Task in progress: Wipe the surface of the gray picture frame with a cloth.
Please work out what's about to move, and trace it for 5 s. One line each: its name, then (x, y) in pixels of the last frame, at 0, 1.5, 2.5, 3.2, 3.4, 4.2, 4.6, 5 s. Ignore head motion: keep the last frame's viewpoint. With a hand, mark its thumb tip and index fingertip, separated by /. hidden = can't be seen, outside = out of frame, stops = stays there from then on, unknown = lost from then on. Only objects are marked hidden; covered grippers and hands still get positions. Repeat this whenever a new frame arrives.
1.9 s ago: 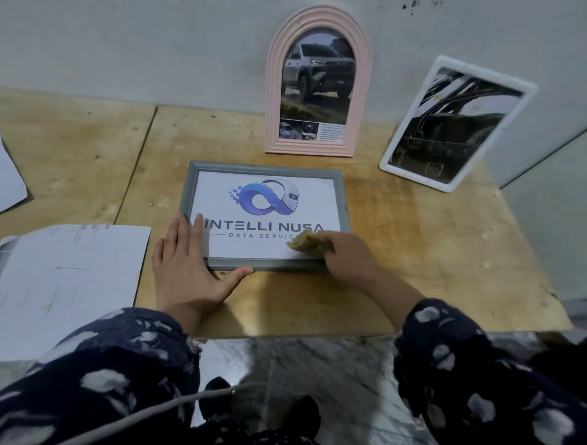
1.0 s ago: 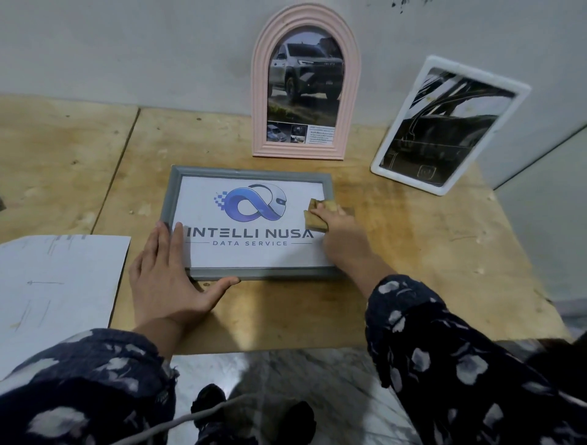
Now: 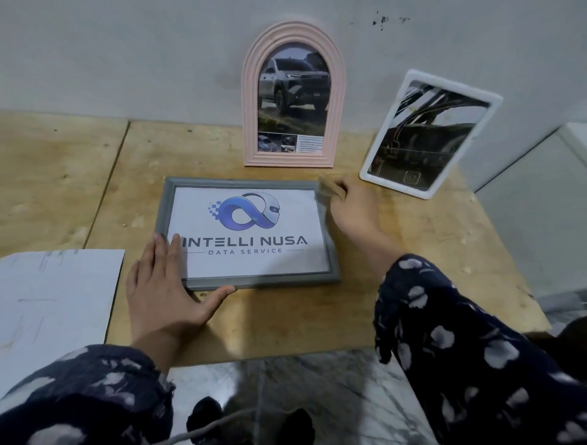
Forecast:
tan cloth: (330, 189) (322, 172) (330, 257) hidden hidden hidden (269, 263) (276, 277)
left hand: (230, 282)/(173, 238) (230, 280)/(174, 238) (229, 280)/(170, 237) (230, 283)/(166, 233) (206, 267)/(157, 232) (103, 224)/(161, 231) (159, 272)/(133, 235) (172, 297)/(146, 250)
right hand: (337, 194)/(328, 183) (325, 163)/(319, 169) (331, 255)/(330, 253) (286, 277)/(284, 286) (270, 284)/(272, 292) (173, 267)/(172, 270) (268, 254)/(267, 257) (279, 276)/(277, 272)

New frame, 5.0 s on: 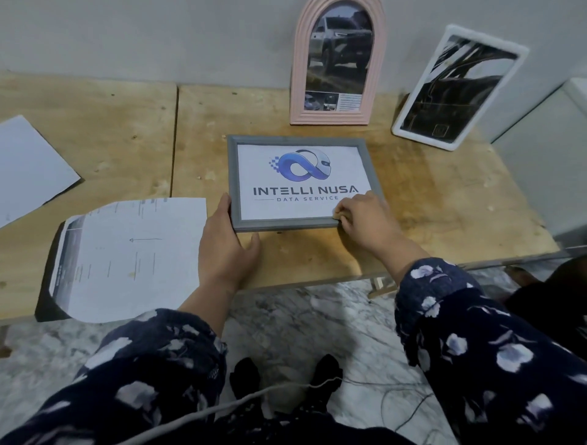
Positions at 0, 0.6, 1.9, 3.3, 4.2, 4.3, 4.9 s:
tan cloth: (339, 215) (337, 213) (246, 213) (248, 205) (258, 135) (268, 132) (331, 134)
left hand: (258, 233)/(230, 194) (260, 228)/(227, 193) (261, 227)/(219, 190) (264, 225)/(230, 194) (267, 227)/(236, 200) stops
right hand: (343, 213)/(338, 211) (342, 206)/(338, 212) (243, 200)/(240, 206) (253, 199)/(241, 203) (260, 134)/(252, 135) (274, 137)/(261, 137) (334, 143)/(323, 142)

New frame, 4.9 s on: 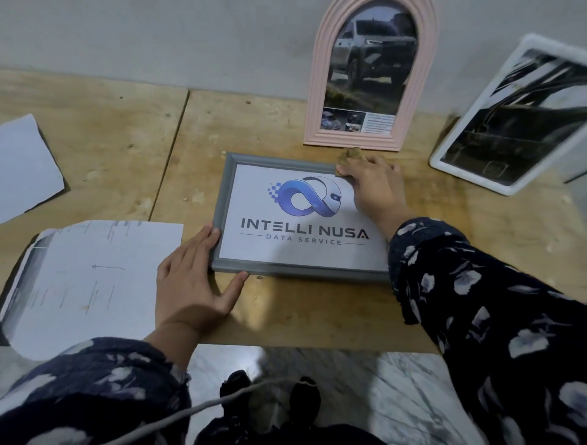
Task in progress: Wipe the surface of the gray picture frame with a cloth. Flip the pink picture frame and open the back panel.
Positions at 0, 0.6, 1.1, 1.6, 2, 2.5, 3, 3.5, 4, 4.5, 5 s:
gray picture frame with logo: (305, 217) (307, 218) (284, 219) (51, 110) (7, 61) (180, 47) (195, 54) (191, 50) stops
tan cloth: (349, 161) (408, 226) (393, 224) (239, 170) (184, 182) stops
pink arched picture frame: (369, 69) (369, 69) (369, 69) (369, 69) (369, 69) (369, 69) (369, 69) (369, 69) (368, 72) (365, 69) (349, 115)
arched car brochure paper: (369, 69) (369, 69) (369, 69) (369, 69) (369, 69) (369, 69) (369, 69) (369, 69) (368, 71) (366, 68) (343, 117)
left hand: (243, 271)/(218, 232) (241, 240)/(212, 226) (161, 223)/(184, 236) outside outside (28, 1)/(94, 53) (77, 4)/(116, 48) (167, 31)/(159, 9) (332, 50)/(305, 33) (338, 48)/(297, 59) (238, 27)/(247, 58)
right hand: (350, 172)/(337, 168) (415, 226)/(419, 210) (402, 218)/(392, 205) (240, 146)/(235, 145) (184, 107)/(185, 108) (279, 35)/(274, 59) (286, 45)/(295, 58) (336, 51)/(319, 55) (424, 100)/(435, 87) (426, 79)/(415, 66) (407, 90)/(382, 50)

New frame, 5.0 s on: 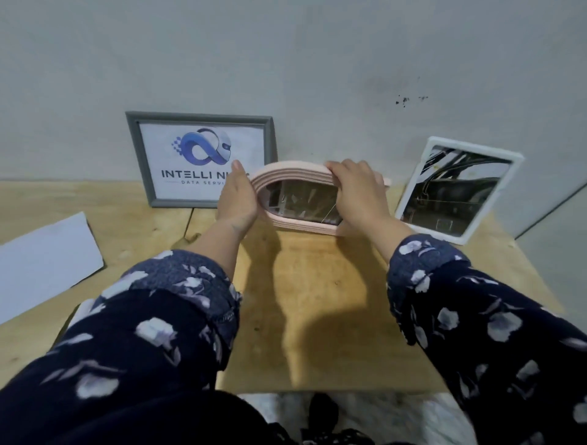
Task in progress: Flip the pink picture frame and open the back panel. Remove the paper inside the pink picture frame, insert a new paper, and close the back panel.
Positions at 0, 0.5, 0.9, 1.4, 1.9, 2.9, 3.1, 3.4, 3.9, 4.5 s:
pink arched picture frame: (312, 199) (308, 271) (298, 284) (300, 282) stops
brown arched back panel: hidden (310, 257) (301, 275) (302, 276) (299, 271) (422, 286) (421, 291) (423, 292) (437, 284) (437, 284)
arched car brochure paper: (307, 201) hidden hidden hidden hidden (309, 282) (309, 282) (309, 282) (309, 282) (300, 281)
left hand: (232, 158)/(240, 168) (250, 238)/(248, 255) (259, 286)/(244, 274) (267, 275)/(252, 279) (269, 273)/(233, 262) (397, 311)/(382, 277) (395, 308)/(387, 282) (405, 311)/(391, 281) (288, 291)/(258, 270) (275, 299)/(245, 275)
right hand: (346, 182)/(326, 159) (332, 302)/(313, 270) (333, 306)/(335, 279) (339, 325)/(348, 285) (337, 325)/(350, 284) (492, 328)/(498, 293) (494, 322)/(487, 305) (492, 312)/(476, 294) (353, 291)/(359, 263) (340, 300)/(350, 271)

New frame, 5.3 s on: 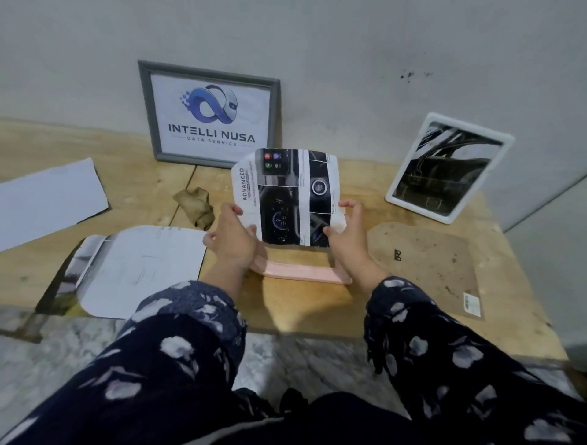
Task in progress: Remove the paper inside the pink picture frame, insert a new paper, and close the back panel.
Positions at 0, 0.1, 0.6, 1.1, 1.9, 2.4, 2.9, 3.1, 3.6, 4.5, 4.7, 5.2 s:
arched car brochure paper: (287, 197) (280, 188) (157, 190) (80, 212) (73, 195) stops
white arched paper: (139, 270) (139, 270) (139, 270) (139, 270) (139, 270) (151, 272) (143, 260) (140, 258) (195, 213) (293, 236) (294, 238) (300, 236)
left hand: (251, 226)/(238, 212) (233, 212)/(227, 205) (81, 227)/(89, 221) outside (64, 259)/(68, 242) (114, 319)/(111, 275) (106, 294)/(113, 287) (90, 294)/(117, 265) (145, 226)/(176, 197) (284, 262)/(285, 241) (277, 261)/(283, 242) (362, 255)/(359, 239)
right hand: (330, 229)/(339, 203) (322, 217)/(332, 190) (187, 202)/(191, 169) (84, 203)/(84, 190) (122, 246)/(124, 231) (139, 328)/(154, 274) (153, 296)/(147, 267) (157, 288)/(146, 274) (232, 219)/(208, 197) (314, 271)/(308, 254) (316, 270)/(315, 257) (435, 281)/(433, 264)

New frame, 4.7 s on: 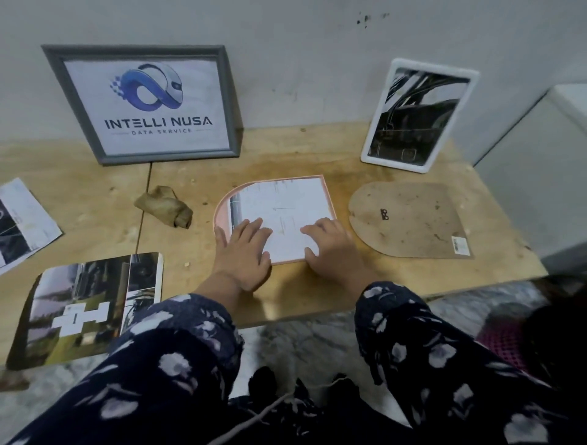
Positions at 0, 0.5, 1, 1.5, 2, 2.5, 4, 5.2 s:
brown arched back panel: (409, 219) (409, 219) (398, 220) (332, 199) (275, 208) (279, 217) (282, 225) (279, 222)
left hand: (267, 248)/(268, 227) (352, 223)/(345, 207) (386, 229)/(355, 210) (306, 217)/(277, 194) (242, 229)/(212, 208) (246, 239)/(222, 222) (274, 247)/(258, 195) (269, 241)/(243, 209)
right hand: (309, 249)/(305, 235) (424, 232)/(419, 216) (461, 234)/(461, 216) (391, 205)/(394, 191) (335, 221)/(335, 207) (349, 243)/(341, 207) (336, 245)/(322, 186) (309, 247)/(294, 239)

